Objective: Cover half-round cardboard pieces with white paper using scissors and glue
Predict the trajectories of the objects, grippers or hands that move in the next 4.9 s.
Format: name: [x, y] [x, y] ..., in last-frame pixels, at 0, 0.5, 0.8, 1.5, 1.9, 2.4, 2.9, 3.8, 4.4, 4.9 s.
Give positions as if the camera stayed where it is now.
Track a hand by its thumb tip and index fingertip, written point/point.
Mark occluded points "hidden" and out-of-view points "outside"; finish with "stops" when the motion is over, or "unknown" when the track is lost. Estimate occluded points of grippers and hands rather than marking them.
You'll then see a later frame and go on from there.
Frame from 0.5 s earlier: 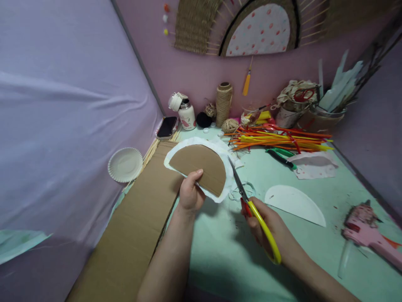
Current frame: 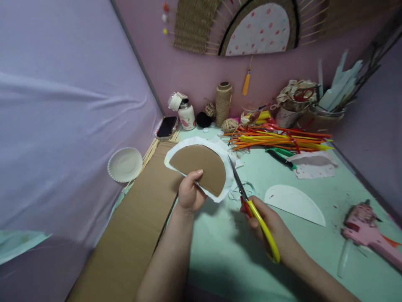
half-round cardboard backed with white paper: [199, 167] [201, 168] [198, 168] [198, 169] [199, 169] [200, 170] [199, 170] [203, 172] [203, 172] [209, 175]
scissors with yellow and red handles: [249, 205] [250, 206] [249, 206] [250, 207] [250, 207] [251, 206] [251, 207] [251, 206] [251, 206] [255, 199]
right hand: [241, 217]/[244, 215] [241, 218]/[246, 216] [242, 218]/[247, 217] [244, 223]/[246, 217] [245, 224]/[246, 216] [245, 221]/[247, 216] [244, 222]/[247, 217] [245, 222]/[247, 216] [246, 222]/[247, 218] [248, 206]/[249, 210]

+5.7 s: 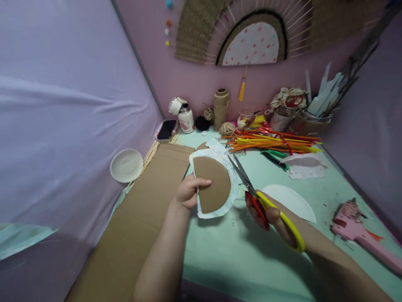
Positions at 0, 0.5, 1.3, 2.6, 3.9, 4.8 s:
half-round cardboard backed with white paper: [212, 182] [240, 194] [238, 189] [219, 178] stops
scissors with yellow and red handles: [257, 198] [276, 181] [280, 182] [263, 198] stops
left hand: [211, 182]/[214, 167] [234, 186]/[238, 178] [238, 183]/[233, 169] [214, 173]/[214, 164] stops
right hand: [273, 210]/[252, 213] [260, 186]/[261, 190] [264, 189]/[264, 186] [260, 205]/[261, 214] [255, 205]/[262, 214] [259, 207]/[257, 213]

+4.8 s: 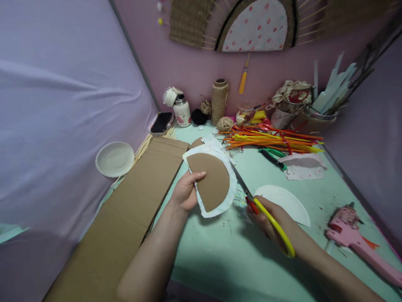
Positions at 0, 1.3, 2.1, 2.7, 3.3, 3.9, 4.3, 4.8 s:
left hand: [206, 173]/[206, 162] [207, 176]/[208, 163] [206, 176]/[207, 158] [208, 178]/[211, 166] [208, 178]/[210, 165] [207, 179]/[212, 166] stops
right hand: [252, 211]/[250, 215] [248, 211]/[251, 215] [247, 213]/[256, 216] [251, 212]/[252, 214] [250, 214]/[257, 216] [258, 220]/[254, 213] [257, 220]/[255, 214] [256, 218]/[263, 216]

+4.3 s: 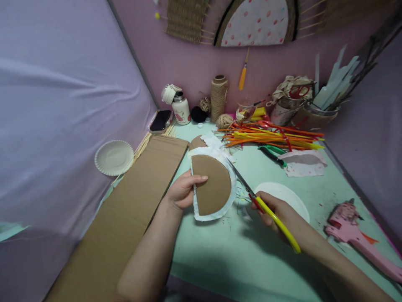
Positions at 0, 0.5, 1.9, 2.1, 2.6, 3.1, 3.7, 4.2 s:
half-round cardboard backed with white paper: [212, 183] [211, 183] [213, 185] [213, 185] [214, 188] [215, 190] [214, 190] [216, 194]
scissors with yellow and red handles: [258, 200] [259, 200] [262, 200] [263, 200] [263, 200] [264, 202] stops
left hand: [207, 179]/[211, 167] [207, 179]/[212, 165] [207, 183]/[215, 174] [207, 182]/[214, 174] [208, 185]/[215, 179] [209, 186]/[217, 180] [208, 184]/[216, 180] [211, 190]/[219, 184]
right hand: [256, 217]/[254, 211] [255, 215]/[262, 213] [258, 217]/[265, 213] [261, 217]/[268, 212] [264, 219]/[262, 211] [263, 221]/[267, 213] [266, 221]/[270, 215] [267, 224]/[267, 215]

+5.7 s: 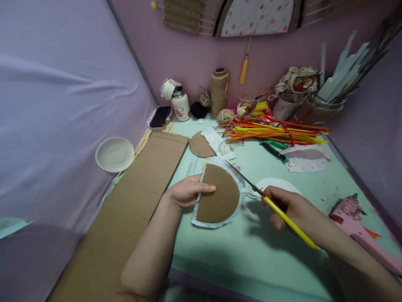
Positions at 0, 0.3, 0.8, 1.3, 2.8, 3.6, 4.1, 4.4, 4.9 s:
half-round cardboard backed with white paper: [219, 193] [218, 192] [218, 195] [219, 198] [219, 200] [219, 203] [219, 203] [219, 205] [219, 207]
left hand: [215, 189]/[221, 185] [214, 186]/[220, 183] [216, 184]/[223, 185] [221, 189]/[225, 192] [222, 188]/[227, 188] [223, 189]/[231, 185] [222, 188]/[230, 186] [222, 188]/[231, 185] [225, 192]/[235, 188]
right hand: [265, 217]/[270, 210] [266, 216]/[277, 210] [268, 222]/[271, 208] [265, 220]/[275, 211] [264, 219]/[277, 211] [268, 223]/[278, 211] [266, 218]/[279, 215] [270, 218]/[280, 217] [267, 221]/[278, 212]

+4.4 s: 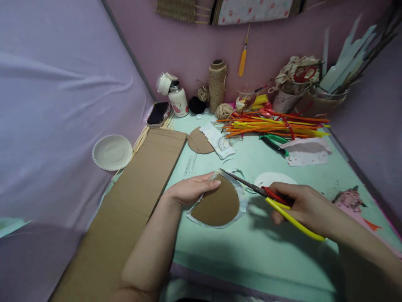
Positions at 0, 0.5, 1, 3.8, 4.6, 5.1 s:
half-round cardboard backed with white paper: [217, 200] [218, 203] [218, 203] [205, 163] [203, 159] [203, 163]
scissors with yellow and red handles: [268, 195] [266, 196] [267, 196] [270, 185] stops
left hand: [220, 183]/[230, 181] [224, 187]/[234, 183] [225, 188]/[236, 185] [197, 155]/[199, 144] [189, 152]/[193, 139] [194, 151]/[195, 141]

